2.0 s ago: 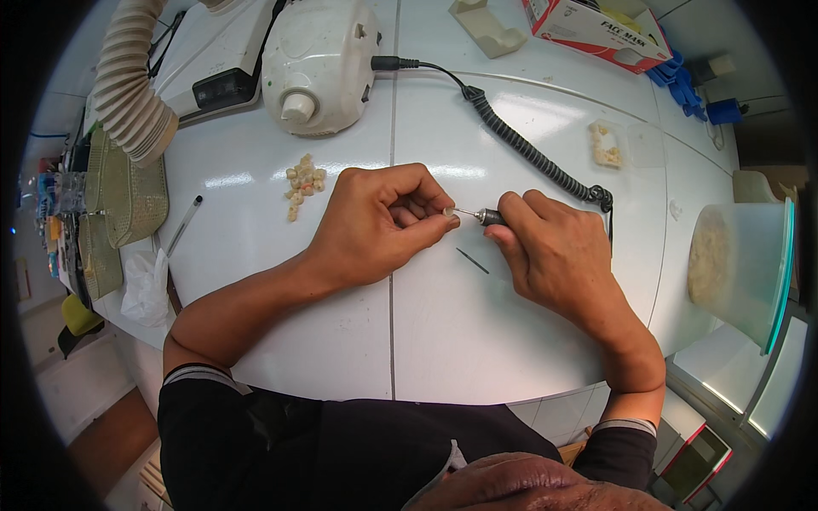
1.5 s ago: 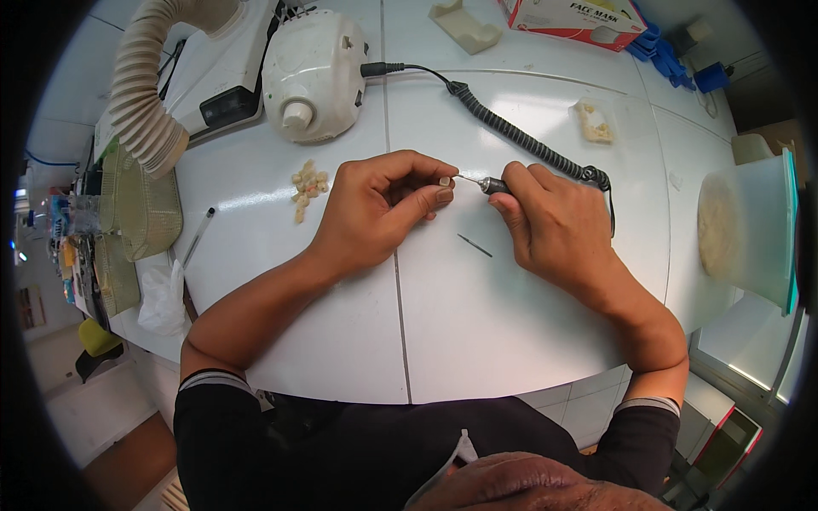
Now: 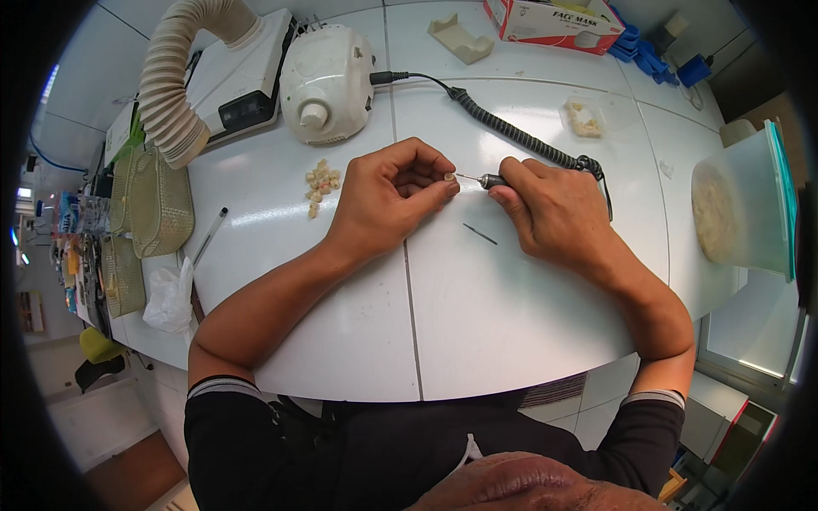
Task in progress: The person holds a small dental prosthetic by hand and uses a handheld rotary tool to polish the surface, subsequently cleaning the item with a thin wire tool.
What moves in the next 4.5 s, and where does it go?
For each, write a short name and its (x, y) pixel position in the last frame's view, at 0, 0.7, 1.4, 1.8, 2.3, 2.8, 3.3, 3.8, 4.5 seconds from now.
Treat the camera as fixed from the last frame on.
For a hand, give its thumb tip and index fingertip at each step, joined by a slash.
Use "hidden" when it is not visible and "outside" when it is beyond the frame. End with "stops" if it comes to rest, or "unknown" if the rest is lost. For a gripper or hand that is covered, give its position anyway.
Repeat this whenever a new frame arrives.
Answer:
black corded rotary handpiece: (496, 181) (492, 187) (490, 190) (492, 189) (490, 191) (490, 191) (488, 191) stops
left hand: (450, 186)/(447, 175) (451, 191)/(451, 183) (449, 192)/(442, 183) (454, 196)/(441, 188) (458, 198)/(437, 191) (458, 200)/(437, 193) (454, 200)/(436, 192) (452, 197)/(447, 187) (442, 194)/(438, 184)

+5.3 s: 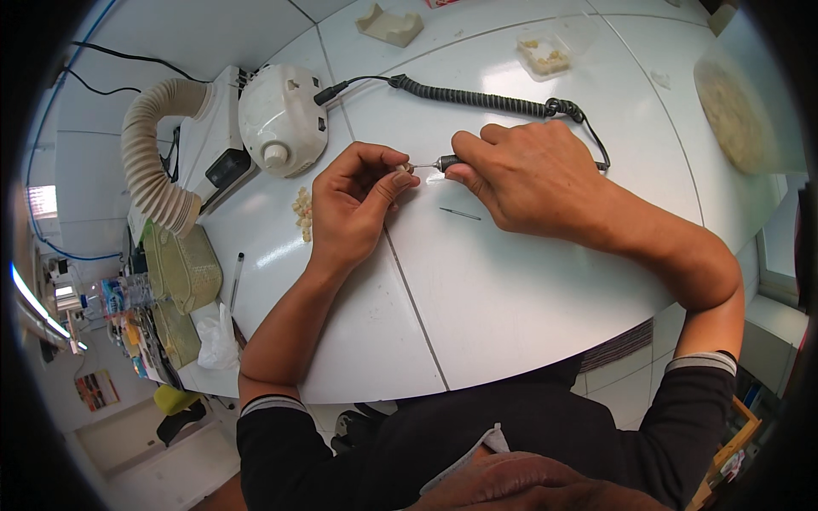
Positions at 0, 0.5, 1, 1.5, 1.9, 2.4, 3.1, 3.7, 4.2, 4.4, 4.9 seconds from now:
small ivory dental crown: (408, 167) (417, 173) (417, 176) (418, 180) (420, 178) (419, 177) (411, 172) (388, 151) (375, 156) (375, 157) (416, 170)
black corded rotary handpiece: (451, 162) (450, 167) (450, 169) (450, 173) (452, 171) (453, 170) (454, 163) (476, 153) (476, 168) (474, 168) (469, 161)
left hand: (405, 174)/(399, 162) (410, 179)/(408, 170) (411, 180)/(409, 173) (412, 183)/(410, 176) (415, 182)/(410, 173) (416, 184)/(410, 175) (409, 176)/(405, 165) (382, 149)/(398, 144) (355, 149)/(392, 160) (365, 153)/(390, 156) (415, 182)/(406, 166)
right hand: (453, 173)/(485, 161) (454, 180)/(482, 165) (455, 182)/(486, 167) (456, 183)/(484, 168) (457, 180)/(486, 165) (457, 181)/(487, 167) (459, 169)/(483, 160) (468, 177)/(493, 151) (476, 186)/(495, 159) (475, 188)/(493, 161) (461, 178)/(491, 161)

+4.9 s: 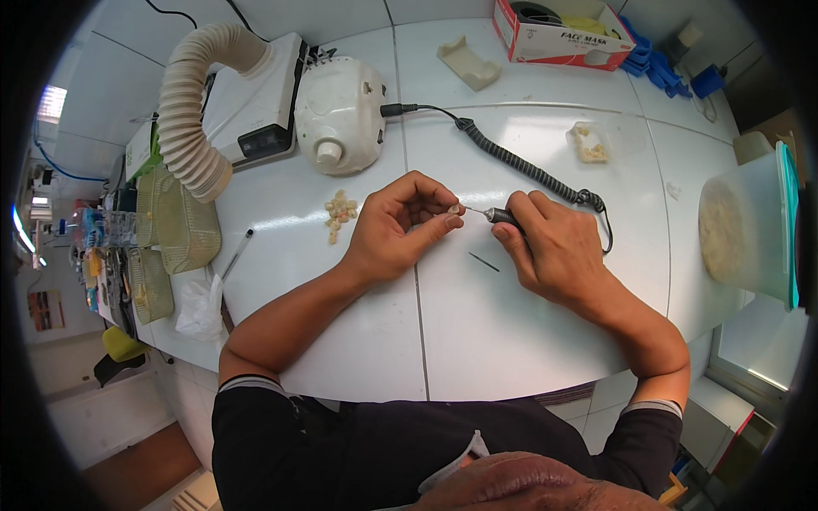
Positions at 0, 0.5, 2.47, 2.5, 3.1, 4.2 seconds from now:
black corded rotary handpiece: (504, 217) (503, 219) (496, 222) (496, 223) (501, 215) (465, 43)
left hand: (451, 219)/(448, 203) (455, 226)/(452, 205) (447, 222)/(451, 217) (447, 222)/(450, 217) (453, 210)/(452, 200) (479, 219)/(474, 210)
right hand: (493, 230)/(520, 222) (492, 233)/(520, 223) (486, 239)/(515, 226) (487, 239)/(515, 226) (491, 228)/(520, 220) (474, 57)/(472, 38)

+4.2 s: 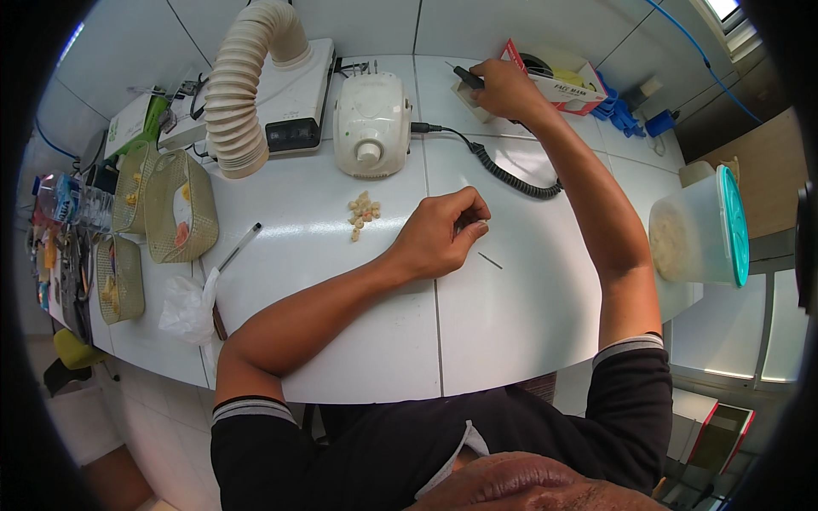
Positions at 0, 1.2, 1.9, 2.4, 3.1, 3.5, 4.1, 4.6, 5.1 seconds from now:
small ivory dental crown: hidden hidden (484, 228) (469, 212) (462, 221) (463, 221) (475, 238) (474, 237) (472, 231)
black corded rotary handpiece: (473, 80) (488, 98) stops
thin metal wire tool: (491, 261) (491, 261) (491, 261) (489, 259) (490, 257) (487, 243) (499, 237) (497, 243) (498, 233)
left hand: (484, 226)/(479, 218) (484, 268)/(488, 256) (483, 243)/(482, 233) (468, 225)/(466, 206) (461, 233)/(459, 214) (464, 233)/(464, 216) (472, 248)/(488, 232) (469, 244)/(484, 231) (465, 241)/(477, 228)
right hand: (476, 93)/(475, 76) (387, 174)/(421, 157) (479, 191)/(491, 186) (500, 268)/(500, 261) (507, 266)/(518, 271) (501, 256)/(510, 260) (502, 258)/(507, 249) (500, 259)/(504, 250) (499, 248)/(504, 241)

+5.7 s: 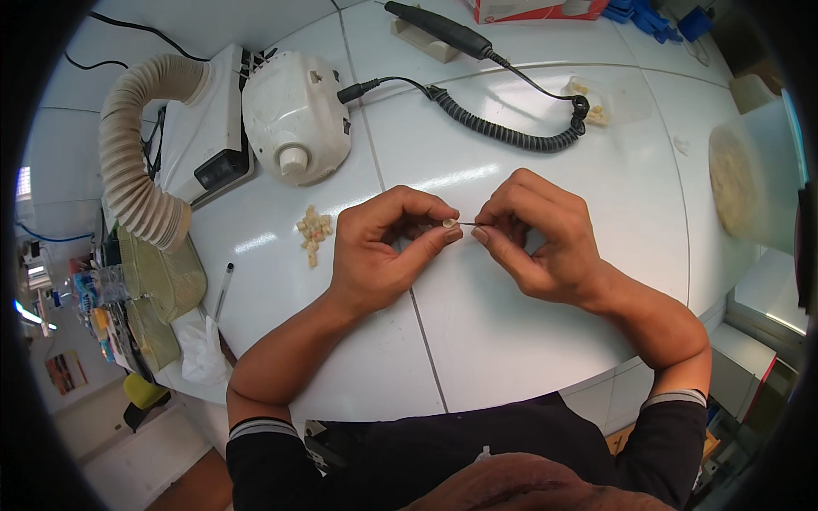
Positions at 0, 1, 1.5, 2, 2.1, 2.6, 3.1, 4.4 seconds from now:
left hand: (443, 234)/(445, 215) (453, 238)/(451, 223) (453, 238)/(452, 226) (455, 239)/(452, 228) (451, 238)/(452, 223) (446, 225)/(454, 206) (448, 225)/(458, 210) (444, 235)/(460, 225)
right hand: (486, 230)/(489, 224) (494, 231)/(480, 226) (493, 233)/(476, 227) (500, 236)/(484, 230) (504, 236)/(488, 229) (498, 228)/(486, 219) (498, 226)/(489, 216) (491, 246)/(489, 234)

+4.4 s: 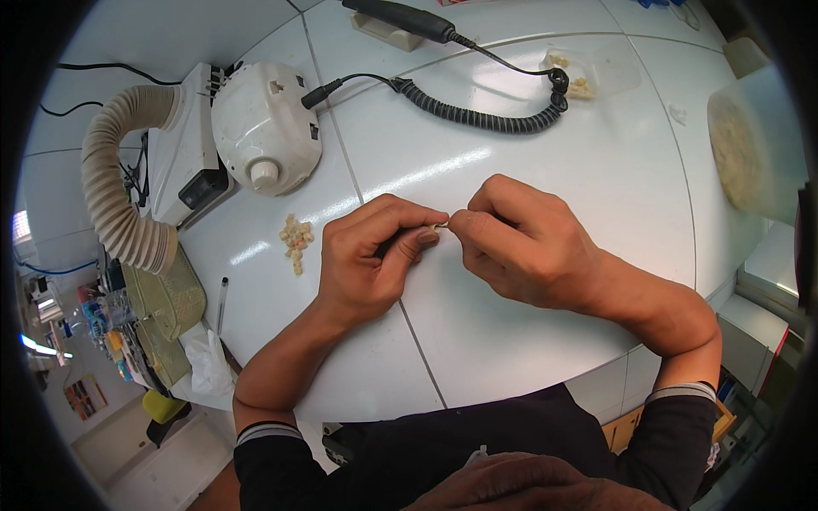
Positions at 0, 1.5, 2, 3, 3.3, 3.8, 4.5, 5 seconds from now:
small ivory dental crown: (435, 229) (423, 217) (434, 225) (434, 229) (434, 233) (434, 235) (432, 231) (428, 222)
left hand: (425, 231)/(440, 219) (417, 220)/(419, 210) (427, 235)/(424, 221) (423, 233)/(424, 222) (423, 233)/(428, 227) (424, 234)/(425, 227) (427, 235)/(426, 226) (421, 223)/(423, 219)
right hand: (475, 239)/(469, 227) (476, 220)/(466, 216) (470, 227)/(459, 222) (474, 227)/(467, 224) (473, 235)/(472, 237) (477, 238)/(470, 240) (478, 239)/(472, 240) (479, 233)/(476, 231)

